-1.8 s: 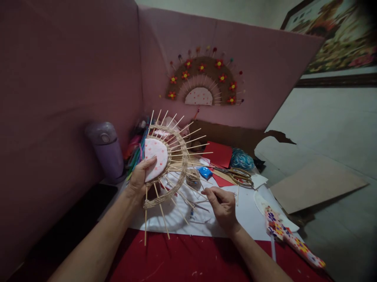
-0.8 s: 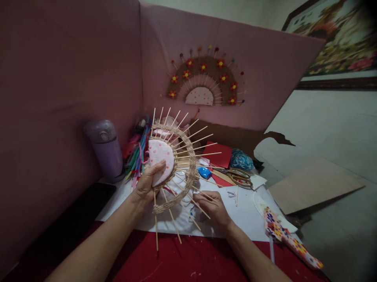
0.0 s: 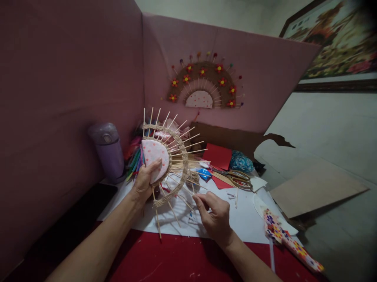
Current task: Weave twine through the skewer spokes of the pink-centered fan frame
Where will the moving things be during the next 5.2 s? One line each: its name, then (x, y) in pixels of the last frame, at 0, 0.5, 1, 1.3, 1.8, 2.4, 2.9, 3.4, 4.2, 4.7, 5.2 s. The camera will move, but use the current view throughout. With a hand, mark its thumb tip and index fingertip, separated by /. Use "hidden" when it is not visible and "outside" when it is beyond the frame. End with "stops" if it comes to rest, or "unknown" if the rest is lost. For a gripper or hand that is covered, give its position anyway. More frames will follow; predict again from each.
pink-centered skewer fan frame: (167, 160) (167, 159) (166, 160) (172, 160) (172, 158) (169, 157) (166, 156) (161, 153) stops
jute twine strand: (193, 191) (194, 191) (194, 195) (191, 198) (191, 198) (188, 199) (189, 194) (193, 189) (188, 197) stops
left hand: (163, 162)/(162, 159) (163, 161)/(163, 159) (160, 160)/(163, 157) (168, 167)/(170, 163) (171, 167)/(177, 165) (169, 166)/(171, 164) (167, 165)/(170, 162) (163, 163)/(165, 160) (168, 165)/(168, 163) stops
right hand: (197, 200)/(194, 199) (199, 200)/(194, 196) (203, 192)/(193, 202) (195, 197)/(191, 203) (194, 196)/(190, 203) (193, 198)/(188, 206) (192, 200)/(190, 208) (197, 196)/(193, 199) (190, 206)/(187, 206) stops

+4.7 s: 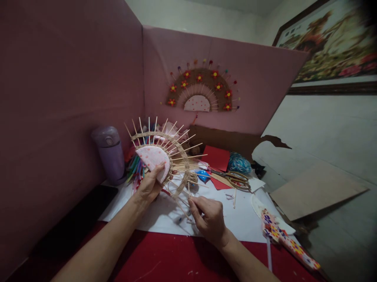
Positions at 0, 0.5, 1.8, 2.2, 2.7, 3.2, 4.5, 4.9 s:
pink-centered skewer fan frame: (163, 156) (162, 156) (162, 156) (163, 157) (162, 157) (163, 157) (172, 149) (173, 151)
jute twine strand: (189, 194) (188, 195) (183, 199) (183, 200) (185, 199) (188, 196) (191, 191) (192, 193)
left hand: (166, 165)/(167, 163) (166, 165)/(166, 163) (165, 167)/(166, 165) (166, 167)/(166, 165) (165, 166)/(166, 164) (166, 167)/(166, 165) (174, 155)/(174, 154) (177, 159)/(177, 158)
right hand: (191, 203)/(188, 204) (190, 204)/(186, 205) (186, 206)/(184, 211) (187, 206)/(185, 212) (187, 206)/(184, 209) (190, 204)/(186, 204) (191, 193)/(185, 197) (193, 192)/(190, 196)

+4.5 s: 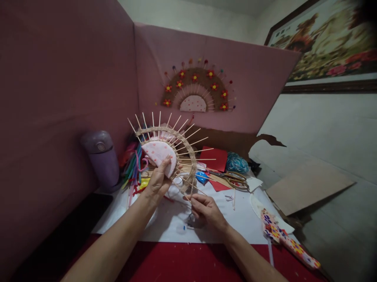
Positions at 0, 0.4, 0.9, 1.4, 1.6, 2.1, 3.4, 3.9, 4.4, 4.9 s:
pink-centered skewer fan frame: (169, 152) (170, 154) (175, 157) (172, 155) (167, 153) (166, 153) (170, 153) (172, 153) (168, 153) (167, 154)
jute twine strand: (190, 196) (191, 198) (194, 200) (196, 197) (194, 197) (196, 198) (199, 191) (198, 192) stops
left hand: (171, 159)/(171, 158) (174, 163)/(175, 162) (180, 167)/(187, 169) (186, 173)/(191, 170) (182, 170)/(186, 167) (181, 169)/(184, 166) (183, 170)/(186, 168) (183, 172)/(187, 171) (179, 170)/(183, 168) (177, 169)/(181, 168)
right hand: (191, 199)/(185, 202) (192, 197)/(189, 200) (194, 196)/(194, 199) (196, 193)/(193, 199) (195, 195)/(190, 205) (195, 202)/(190, 210) (203, 194)/(199, 193) (201, 194)/(199, 194) stops

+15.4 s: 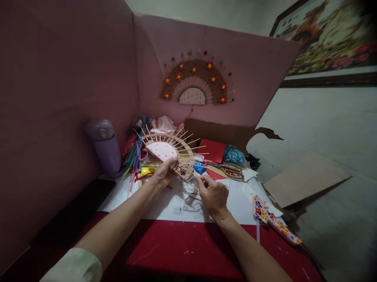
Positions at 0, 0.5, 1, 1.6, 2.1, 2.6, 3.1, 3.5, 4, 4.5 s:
pink-centered skewer fan frame: (168, 148) (167, 150) (161, 150) (157, 149) (158, 148) (158, 148) (168, 152) (171, 154) (170, 153) (168, 151)
jute twine strand: (194, 177) (194, 180) (195, 177) (197, 175) (201, 174) (202, 175) (202, 175) (202, 174) (203, 172) (207, 170)
left hand: (178, 158)/(178, 160) (177, 163)/(179, 166) (173, 162)/(174, 165) (170, 161)/(172, 162) (171, 160)/(172, 160) (171, 160)/(172, 161) (180, 167)/(181, 170) (183, 170)/(184, 171) (181, 169)/(182, 169) (181, 167)/(181, 170)
right hand: (198, 176)/(199, 181) (195, 180)/(199, 184) (199, 177)/(198, 178) (206, 174)/(204, 171) (211, 176)/(208, 176) (211, 174)/(209, 176) (208, 174)/(209, 174) (206, 174)/(207, 174) (210, 172)/(212, 174) (218, 172)/(215, 173)

